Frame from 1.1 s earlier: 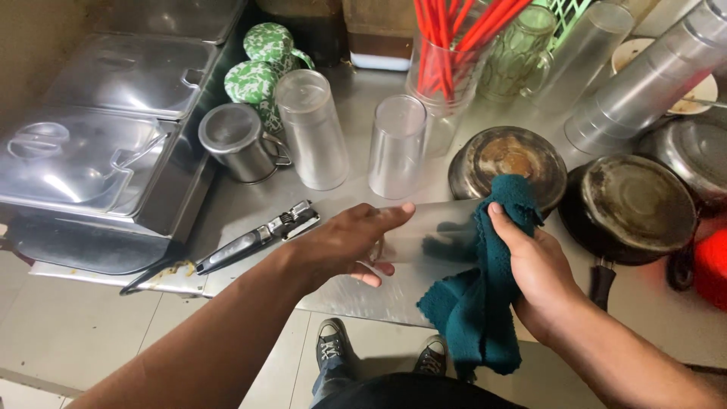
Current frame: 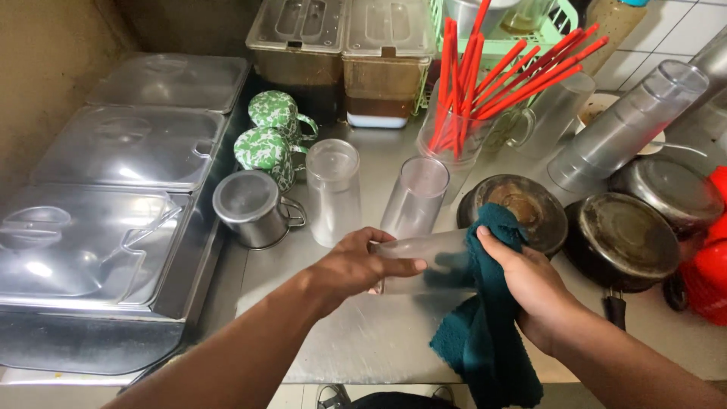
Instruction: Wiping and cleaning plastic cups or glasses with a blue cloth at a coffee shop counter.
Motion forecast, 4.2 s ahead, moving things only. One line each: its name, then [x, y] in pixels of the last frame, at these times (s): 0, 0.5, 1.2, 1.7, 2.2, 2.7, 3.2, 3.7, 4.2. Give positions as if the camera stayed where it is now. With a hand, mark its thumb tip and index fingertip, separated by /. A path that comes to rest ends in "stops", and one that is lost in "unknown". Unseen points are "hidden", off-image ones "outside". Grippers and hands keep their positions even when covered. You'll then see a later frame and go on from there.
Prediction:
translucent plastic cup: [432, 264] [432, 260] [472, 274] [481, 273] [478, 272] [442, 279] [419, 274] stops
teal blue cloth: [491, 312] [489, 311] [532, 308] [550, 309] [545, 312] [515, 316] [486, 323] stops
left hand: [425, 266]/[390, 250] [408, 236]/[393, 257] [443, 251]/[425, 277] [466, 261]/[437, 264] [476, 301]/[430, 252] [442, 296]/[403, 264] [404, 285]/[379, 259] [387, 250]/[380, 264] [391, 247]/[381, 256]
right hand: [485, 232]/[474, 251] [486, 231]/[468, 246] [527, 243]/[514, 254] [529, 244]/[521, 265] [523, 240]/[512, 256] [489, 245]/[483, 267] [475, 247]/[463, 264] [471, 251]/[462, 267] [479, 254]/[468, 271]

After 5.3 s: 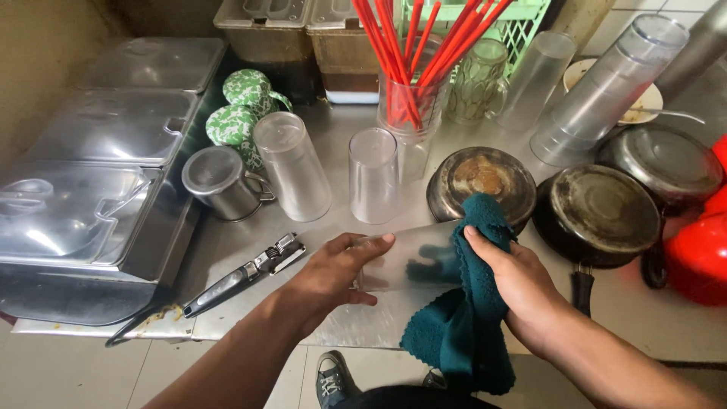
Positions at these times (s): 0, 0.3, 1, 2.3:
translucent plastic cup: [413, 257] [419, 253] [412, 246] [403, 244]
teal blue cloth: [473, 302] [477, 295] [476, 292] [434, 296]
left hand: [388, 237]/[381, 249] [414, 279]/[395, 232] [412, 264]/[380, 219] [402, 247]/[381, 229]
right hand: [473, 233]/[461, 246] [477, 220]/[463, 231] [446, 209]/[435, 222] [453, 195]/[410, 207]

